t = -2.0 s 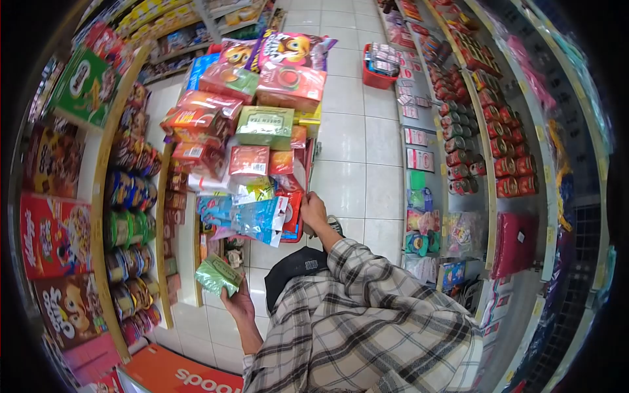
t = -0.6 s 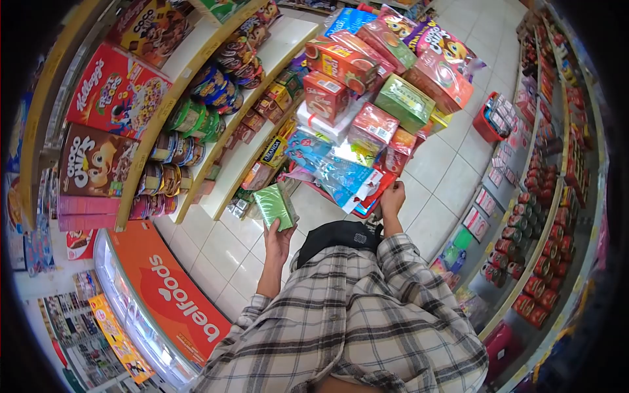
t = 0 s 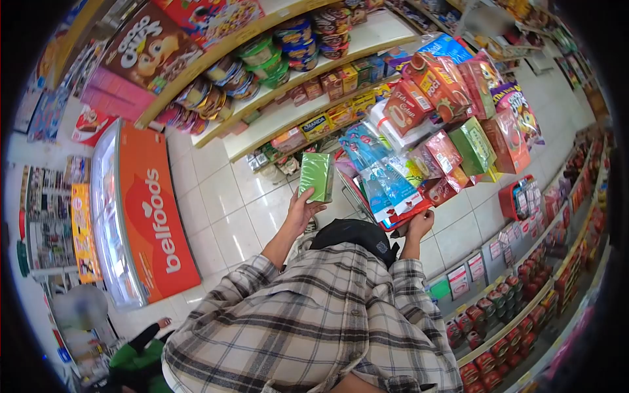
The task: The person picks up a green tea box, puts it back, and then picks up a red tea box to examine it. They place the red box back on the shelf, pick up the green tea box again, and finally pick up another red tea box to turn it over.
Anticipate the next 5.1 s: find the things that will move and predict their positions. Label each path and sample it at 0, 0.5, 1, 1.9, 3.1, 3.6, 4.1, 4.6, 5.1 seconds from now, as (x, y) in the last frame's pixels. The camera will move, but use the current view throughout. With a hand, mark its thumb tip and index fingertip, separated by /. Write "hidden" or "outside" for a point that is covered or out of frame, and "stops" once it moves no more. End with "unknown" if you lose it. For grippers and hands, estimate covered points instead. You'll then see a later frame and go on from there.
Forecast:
green tea box: (316, 177) (312, 199) (299, 199) (245, 123) (253, 117) (258, 61) stops
red Teh Poci tea box: (439, 84) (439, 84) (439, 84) (439, 84) (439, 84) (439, 84) (438, 68) (392, 36) (387, 23)
grey-brown cloth: (400, 229) (402, 229) (399, 227) (395, 257) hidden hidden hidden (405, 265) (368, 225)
left hand: (309, 188)/(315, 184) (309, 208)/(307, 202) (274, 202)/(307, 204) (244, 125)/(247, 135) (244, 109)/(240, 110) (313, 120)/(304, 117) (418, 78)/(419, 54) (334, 27)/(339, 14) (368, 15)/(400, 32)
right hand: (426, 206)/(422, 211) (420, 204)/(418, 208) (419, 202)/(416, 207) (416, 251)/(414, 253) (371, 293)/(366, 295) (374, 290)/(374, 290) (399, 286)/(393, 280) (421, 257)/(414, 258) (397, 224)/(393, 226)

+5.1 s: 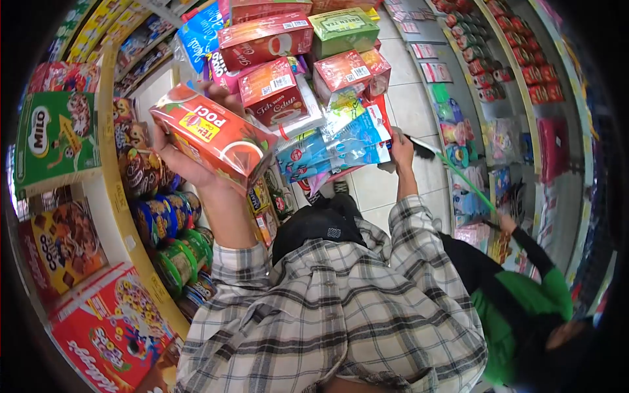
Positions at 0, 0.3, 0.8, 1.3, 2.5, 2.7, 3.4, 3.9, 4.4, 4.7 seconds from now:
red Teh Poci tea box: (213, 135) (242, 121) (246, 126) (329, 191) (265, 244) (254, 245) (250, 238) (209, 250) (212, 236) (193, 235)
grey-brown cloth: (388, 162) (385, 160) (384, 170) (422, 158) (225, 222) (235, 228) (230, 208) (218, 236) (205, 218) (216, 225)
left hand: (153, 130)/(185, 86) (178, 102)/(214, 61) (180, 107)/(231, 78) (298, 155)/(324, 123) (235, 244)/(247, 229) (231, 246)/(240, 232) (227, 234)/(234, 227) (189, 253)/(197, 237) (197, 232)/(201, 227) (181, 240)/(180, 238)
right hand: (394, 132)/(393, 135) (395, 133)/(392, 137) (396, 149)/(393, 151) (414, 230)/(424, 197) (249, 228)/(241, 225) (256, 240)/(252, 240) (239, 220)/(237, 219) (222, 232)/(220, 229) (213, 229)/(214, 226) (219, 221)/(216, 221)

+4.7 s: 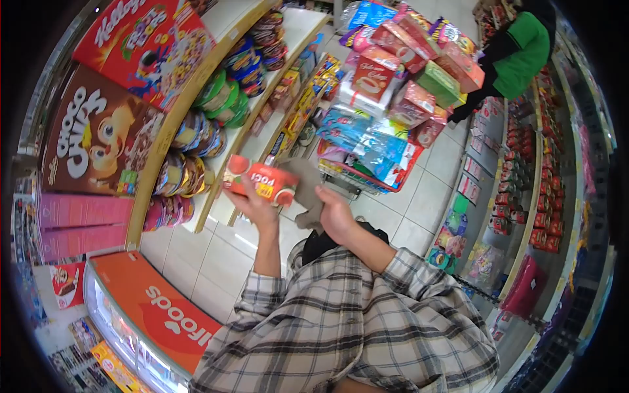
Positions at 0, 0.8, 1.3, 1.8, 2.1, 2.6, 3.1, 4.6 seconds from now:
red Teh Poci tea box: (260, 181) (283, 206) (289, 202) (270, 187) (274, 168) (269, 125) (279, 131) (267, 126)
grey-brown cloth: (306, 189) (281, 179) (296, 189) (375, 207) (405, 236) (410, 272) hidden hidden
left hand: (242, 176)/(228, 172) (298, 211)/(282, 187) (297, 206)/(281, 186) (258, 173)/(274, 170) (273, 159)/(261, 154) (262, 122)/(250, 123) (264, 122)/(277, 122) (261, 115)/(241, 130)
right hand: (319, 187)/(304, 184) (299, 196)/(292, 186) (308, 189)/(299, 189) (394, 207)/(385, 201) (422, 231)/(416, 228) (414, 272)/(409, 271) (420, 256)/(415, 257) (432, 226)/(427, 229)

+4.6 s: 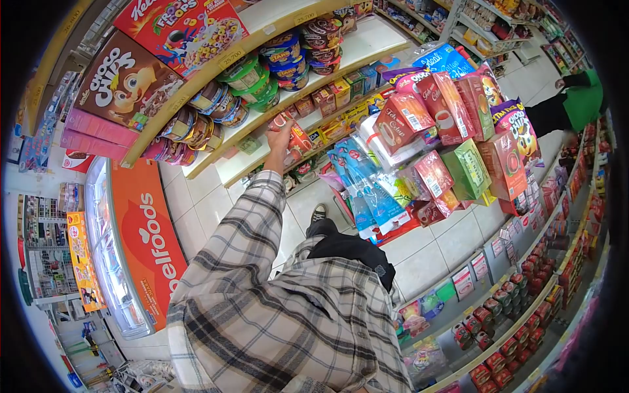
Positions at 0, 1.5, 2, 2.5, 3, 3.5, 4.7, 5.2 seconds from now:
red Teh Poci tea box: (291, 136) (308, 110) stops
green tea box: (466, 169) (466, 169) (466, 169) (466, 169) (472, 165) (480, 179) (489, 201) (463, 210)
grey-brown cloth: hidden hidden (377, 299) (384, 299) (390, 300) hidden hidden (414, 266)
left hand: (292, 123)/(271, 128) (307, 114)/(293, 109) (415, 180)/(415, 165) (461, 213)/(470, 188) (484, 197)/(483, 156) (485, 209)/(487, 170) (488, 238)/(488, 202) (457, 256)/(441, 210)
right hand: (396, 305)/(390, 304) (372, 309)/(366, 306) (385, 302)/(379, 299) (386, 312)/(380, 308) (392, 310)/(387, 306) (395, 311)/(390, 307) (400, 303)/(396, 298) (430, 266)/(428, 259)

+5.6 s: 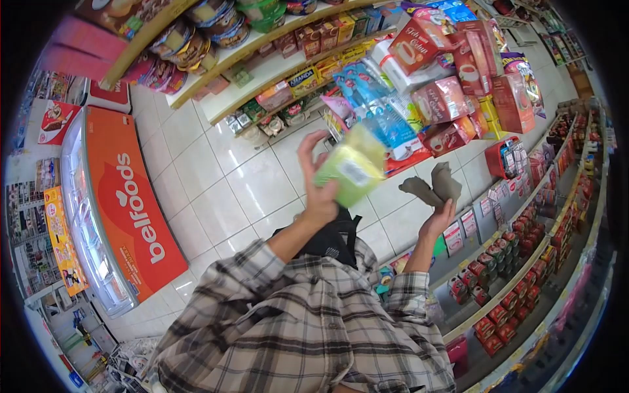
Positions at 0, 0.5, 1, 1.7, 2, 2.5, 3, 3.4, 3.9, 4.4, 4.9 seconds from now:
green tea box: (350, 167) (274, 220) (291, 208) (288, 200) (290, 196) (296, 190) (288, 203) (293, 216) (286, 221) (294, 217) (291, 213)
grey-brown cloth: (433, 187) (337, 211) (304, 181) (298, 190) (304, 187) (279, 203) (306, 185) (296, 198) (301, 203) (298, 192) (300, 199)
left hand: (337, 181)/(317, 132) (244, 210)/(276, 200) (281, 198)/(290, 202) (278, 189)/(282, 196) (288, 191)/(282, 194) (299, 194)/(288, 180) (291, 206)/(288, 194) (296, 216)/(294, 214) (287, 212)/(287, 216) (284, 209)/(298, 211) (291, 200)/(287, 204)
right hand: (452, 200)/(450, 191) (359, 215)/(358, 207) (305, 190)/(301, 193) (301, 199)/(297, 205) (306, 194)/(304, 193) (308, 197)/(303, 195) (310, 189)/(306, 191) (300, 204)/(299, 212) (308, 204)/(304, 210) (297, 202)/(297, 200) (300, 209)/(298, 213)

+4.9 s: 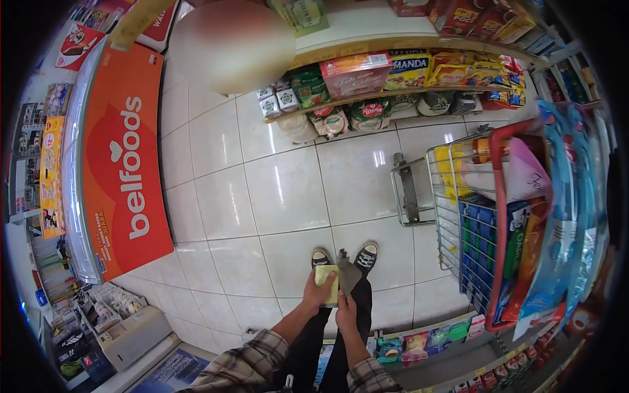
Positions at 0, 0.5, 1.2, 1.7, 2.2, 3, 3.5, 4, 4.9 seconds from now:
green tea box: (326, 284) (330, 288) (335, 284) (289, 128) (301, 9) outside outside (312, 1) outside
grey-brown cloth: (348, 274) (366, 277) (362, 276) (377, 290) (383, 292) (375, 289) (356, 288) (349, 288) (354, 288)
left hand: (333, 273)/(324, 270) (335, 276)/(331, 270) (340, 271)/(335, 268) (296, 152)/(255, 115) (309, 31)/(262, 1) (334, 13)/outside (358, 5)/outside (336, 8)/outside outside
right hand: (342, 291)/(336, 292) (357, 294)/(352, 290) (354, 293)/(350, 291) (387, 298)/(380, 297) (395, 299)/(384, 298) (385, 301)/(375, 297) (366, 298)/(357, 295) (359, 297)/(350, 292) (366, 295)/(355, 291)

